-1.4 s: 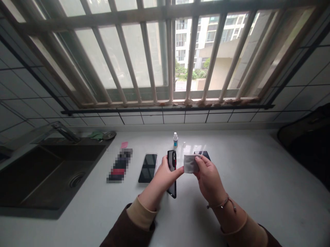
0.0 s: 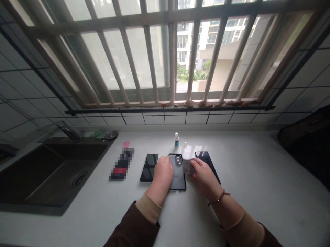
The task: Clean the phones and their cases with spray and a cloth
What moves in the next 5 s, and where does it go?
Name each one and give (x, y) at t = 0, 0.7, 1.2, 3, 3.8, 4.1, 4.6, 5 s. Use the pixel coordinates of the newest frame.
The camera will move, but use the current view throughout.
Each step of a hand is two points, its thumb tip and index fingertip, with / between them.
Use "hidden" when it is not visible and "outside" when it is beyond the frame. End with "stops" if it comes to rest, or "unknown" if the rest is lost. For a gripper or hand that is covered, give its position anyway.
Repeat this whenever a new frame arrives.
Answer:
grey cleaning cloth: (189, 166) (204, 161) hidden (204, 158) (195, 159) (199, 157) (198, 156) (187, 164)
black smartphone: (208, 165) (208, 165) hidden (184, 171) (184, 184) (180, 180) (184, 177) (176, 167)
left hand: (169, 162)/(173, 160) (178, 160)/(178, 159) (185, 172)/(182, 163) (179, 155)/(187, 156) (191, 168)/(191, 171) (186, 162)/(186, 166) (187, 162)/(189, 165) (175, 154)/(180, 157)
right hand: (188, 159)/(187, 161) (205, 155)/(203, 161) unknown

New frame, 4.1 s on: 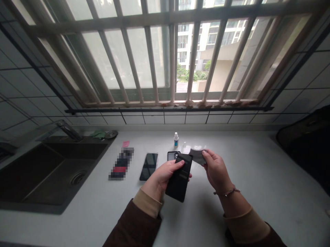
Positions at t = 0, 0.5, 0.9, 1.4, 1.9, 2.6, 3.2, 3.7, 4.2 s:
grey cleaning cloth: (198, 156) (197, 156) (186, 163) (186, 165) (188, 162) (183, 166) (196, 156) (188, 158) (187, 156)
black smartphone: (179, 178) (183, 177) (176, 167) (165, 159) (163, 159) (159, 159) (175, 169) (180, 186) (182, 183)
left hand: (186, 161)/(185, 166) (186, 161)/(188, 164) (174, 154)/(179, 156) (160, 149)/(167, 147) (158, 150)/(160, 150) (160, 150)/(156, 152) (164, 147)/(181, 156) (185, 159)/(195, 178) (185, 158)/(188, 174)
right hand: (202, 151)/(197, 151) (200, 151)/(195, 151) (190, 161)/(185, 163) (190, 163)/(184, 166) (191, 155)/(187, 156) (186, 160)/(180, 160) (200, 151)/(197, 151) (189, 157)/(185, 159) (191, 159)/(186, 155)

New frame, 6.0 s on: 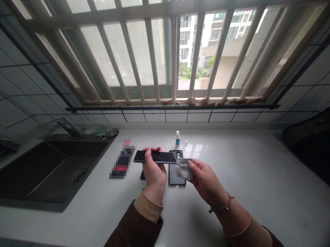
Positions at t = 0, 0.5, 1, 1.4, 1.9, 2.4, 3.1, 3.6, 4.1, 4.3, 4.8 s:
grey cleaning cloth: (184, 168) (194, 154) (196, 158) (199, 156) (198, 149) (195, 145) (198, 145) stops
black smartphone: (155, 157) (184, 189) (178, 183) (179, 180) (184, 191) (184, 190) (178, 170) (186, 166) (191, 163) (189, 165) (185, 169)
left hand: (148, 148)/(149, 150) (181, 155)/(205, 179) (176, 150)/(197, 172) (175, 151)/(193, 169) (184, 159)/(203, 185) (184, 158)/(202, 183) (162, 148)/(183, 153) (167, 149)/(176, 155) (168, 163)/(169, 163) (168, 161)/(169, 160) (175, 156)/(178, 160)
right hand: (187, 162)/(181, 163) (200, 152)/(195, 153) (201, 153)/(195, 154) (204, 150)/(200, 150) (199, 144)/(197, 144) (194, 139)/(194, 140) unknown

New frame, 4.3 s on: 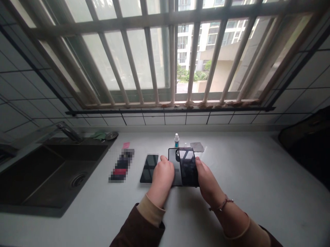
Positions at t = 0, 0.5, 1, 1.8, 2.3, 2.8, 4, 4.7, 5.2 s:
black-rimmed translucent phone case: (175, 167) (180, 167) (180, 165) (183, 169) (185, 170) (176, 163) (172, 163) (174, 162) (174, 162)
black smartphone: (188, 167) (185, 171) (184, 172) (185, 173) (185, 174) (177, 165) (173, 164) (175, 162) (175, 162)
left hand: (168, 163)/(169, 162) (175, 158)/(178, 162) (180, 156)/(181, 161) stops
right hand: (197, 156)/(186, 158) (189, 161)/(188, 156) (186, 166)/(186, 159) (190, 160)/(187, 161) (189, 161)/(186, 163) (191, 159)/(184, 170) (182, 167)/(184, 187) (173, 179)/(174, 190) (174, 177)/(177, 192)

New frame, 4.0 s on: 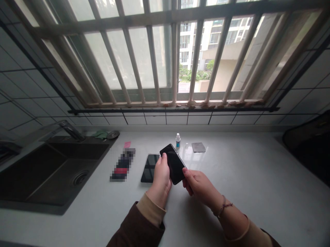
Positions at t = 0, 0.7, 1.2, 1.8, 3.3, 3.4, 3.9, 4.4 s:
black-rimmed translucent phone case: (173, 164) (176, 163) (176, 163) (189, 182) (190, 171) stops
black smartphone: (174, 164) (176, 163) (176, 163) (190, 182) (190, 171) stops
smartphone in a white case: (149, 168) (149, 168) (149, 168) (149, 168) (154, 163) (154, 164) (160, 165) (164, 166)
left hand: (166, 151)/(170, 155) (167, 151)/(170, 154) (167, 152)/(170, 154) (188, 161)/(188, 169) (158, 164)/(149, 158) (158, 163)/(150, 157) (165, 163)/(156, 157) (169, 164)/(160, 158)
right hand: (183, 168)/(185, 188) (174, 179)/(175, 191) (175, 178)/(178, 193) (196, 157)/(193, 170) (195, 162)/(194, 171) (195, 162)/(194, 171) (195, 164)/(196, 168) (195, 165)/(197, 169)

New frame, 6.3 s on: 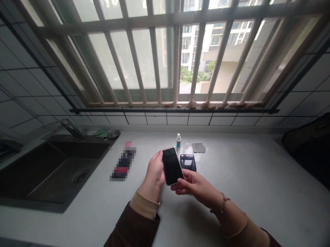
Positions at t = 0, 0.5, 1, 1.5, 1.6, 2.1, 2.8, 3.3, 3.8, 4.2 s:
smartphone in a white case: (173, 166) (173, 165) (173, 162) (176, 163) (176, 162) (176, 162) (177, 170) (164, 169) stops
left hand: (164, 149)/(168, 150) (164, 151)/(169, 149) (160, 150)/(163, 147) (161, 151)/(165, 149) (161, 151)/(165, 149) (161, 151)/(164, 149) (172, 152)/(170, 151) (172, 158)/(159, 152) (169, 161)/(160, 156) (169, 163)/(160, 157)
right hand: (177, 181)/(172, 178) (177, 178)/(174, 181) (176, 180)/(174, 173) (174, 182)/(174, 180) (174, 182)/(174, 179) (174, 181)/(174, 180) (182, 168)/(181, 175) (182, 170)/(181, 167) (181, 181)/(179, 164) (183, 181)/(179, 168)

